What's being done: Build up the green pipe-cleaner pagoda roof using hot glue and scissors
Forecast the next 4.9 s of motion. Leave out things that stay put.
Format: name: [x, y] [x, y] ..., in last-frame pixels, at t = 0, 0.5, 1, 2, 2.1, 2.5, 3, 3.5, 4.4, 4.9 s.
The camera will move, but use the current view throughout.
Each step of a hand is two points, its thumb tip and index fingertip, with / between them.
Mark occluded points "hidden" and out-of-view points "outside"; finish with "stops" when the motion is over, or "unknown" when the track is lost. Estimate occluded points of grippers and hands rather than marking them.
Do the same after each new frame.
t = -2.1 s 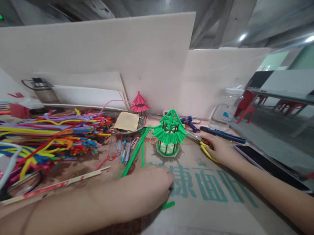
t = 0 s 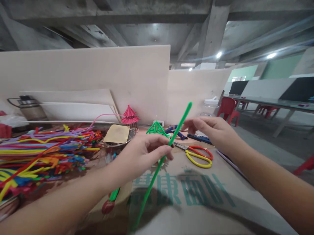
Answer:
green pipe-cleaner pagoda: [156, 131] [156, 131] [155, 144] [153, 150] [152, 151] [149, 156] [150, 154] [152, 153] [149, 154] [147, 156]
long green pipe cleaner: [161, 162] [214, 127] [209, 136] [179, 174] [179, 175] [178, 178] [177, 179] [181, 178] [123, 161] [130, 169]
left hand: [171, 147]/[170, 151] [154, 133]/[148, 119] [156, 142]/[156, 124] [153, 123]/[156, 119] [155, 125]/[157, 123] [155, 125]/[155, 127] [154, 126]/[154, 128] [153, 125]/[152, 125] [143, 114]/[145, 117] [156, 128]/[157, 128]
right hand: [191, 120]/[182, 127] [201, 100]/[193, 103] [192, 111]/[185, 108] [165, 137]/[170, 143] [164, 137]/[170, 144] [163, 141]/[169, 148] [162, 143]/[168, 150] [167, 137]/[172, 144] [182, 131]/[183, 123] [178, 137]/[179, 133]

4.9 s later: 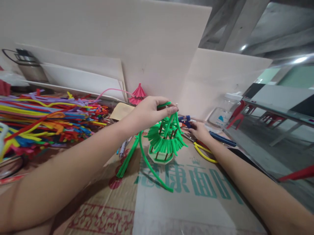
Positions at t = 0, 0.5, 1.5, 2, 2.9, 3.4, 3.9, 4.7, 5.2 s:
green pipe-cleaner pagoda: [164, 138] [166, 137] [166, 136] [165, 137] [157, 139] stops
long green pipe cleaner: [142, 149] [141, 143] [130, 142] [140, 152] [135, 148] [134, 148] stops
blue hot glue gun: [185, 121] [194, 115] hidden hidden hidden hidden hidden hidden hidden
left hand: [178, 109]/[177, 110] [175, 107]/[172, 109] [165, 100]/[158, 106] [177, 106]/[171, 110] [170, 105]/[163, 107] stops
right hand: [186, 127]/[187, 123] [189, 123]/[190, 120] [216, 106]/[208, 114] [212, 114]/[203, 123] [194, 122]/[202, 127] [190, 122]/[201, 126] [188, 125]/[196, 126] stops

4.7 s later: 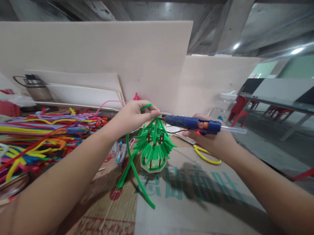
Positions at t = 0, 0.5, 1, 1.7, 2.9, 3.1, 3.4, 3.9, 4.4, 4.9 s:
right hand: [179, 132]/[191, 132] [179, 132]/[191, 133] [181, 131]/[192, 133] [182, 130]/[186, 129] [184, 139]/[183, 131] [183, 139]/[182, 131] [182, 139]/[183, 131] stops

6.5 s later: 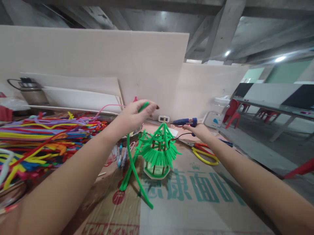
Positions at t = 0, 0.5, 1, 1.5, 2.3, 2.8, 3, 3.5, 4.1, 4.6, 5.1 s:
green pipe-cleaner pagoda: [158, 151] [158, 151] [158, 151] [158, 151] [160, 150] [163, 148] [163, 148] stops
long green pipe cleaner: [130, 157] [134, 147] [160, 160] [189, 175] [195, 172] [188, 176] [188, 176] [187, 176] [189, 177] [186, 176] [181, 177]
blue hot glue gun: [186, 122] [180, 124] [183, 125] stops
left hand: [155, 105]/[155, 110] [150, 92]/[151, 98] unknown
right hand: [183, 125]/[184, 127] [177, 129]/[177, 127] [189, 123]/[190, 123] [177, 129]/[173, 134] [175, 134]/[186, 144] [173, 137]/[181, 146] [173, 137]/[180, 146] [172, 136]/[179, 144] [173, 135]/[178, 143] [173, 131]/[178, 137] [172, 132]/[173, 133]

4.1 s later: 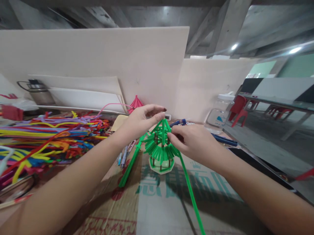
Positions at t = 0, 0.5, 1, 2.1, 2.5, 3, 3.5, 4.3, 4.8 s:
long green pipe cleaner: [187, 176] [183, 176] [179, 176] [181, 176] [167, 175] [168, 178] [173, 179] [174, 179] [180, 180]
left hand: [166, 115]/[166, 111] [166, 116]/[167, 116] [169, 117]/[169, 118] [168, 115]/[167, 118] [167, 115]/[165, 118] [167, 116]/[166, 119] stops
right hand: [171, 134]/[176, 141] [171, 129]/[177, 136] [171, 130]/[172, 132] [171, 126]/[174, 130] [169, 132]/[181, 145] [163, 145]/[173, 152] [169, 143]/[176, 151] stops

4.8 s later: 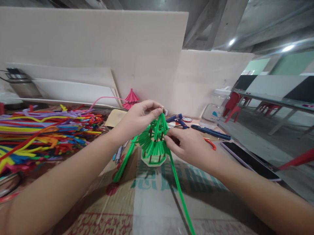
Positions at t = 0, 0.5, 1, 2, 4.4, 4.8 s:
green pipe-cleaner pagoda: [155, 140] [155, 140] [155, 139] [155, 141] [158, 138] [159, 134]
long green pipe cleaner: [175, 174] [175, 174] [174, 174] [170, 173] [170, 177] [163, 175]
scissors with yellow and red handles: [209, 143] [209, 143] [209, 143] hidden [195, 143] [211, 133]
left hand: [165, 111]/[164, 114] [165, 110]/[164, 114] [165, 110]/[164, 113] [162, 116]/[157, 116] [153, 139]/[156, 122] [155, 127]/[156, 119]
right hand: [167, 137]/[172, 145] [166, 137]/[172, 145] [165, 137]/[171, 144] [168, 131]/[170, 135] [194, 145]/[187, 137] [200, 133]/[202, 130]

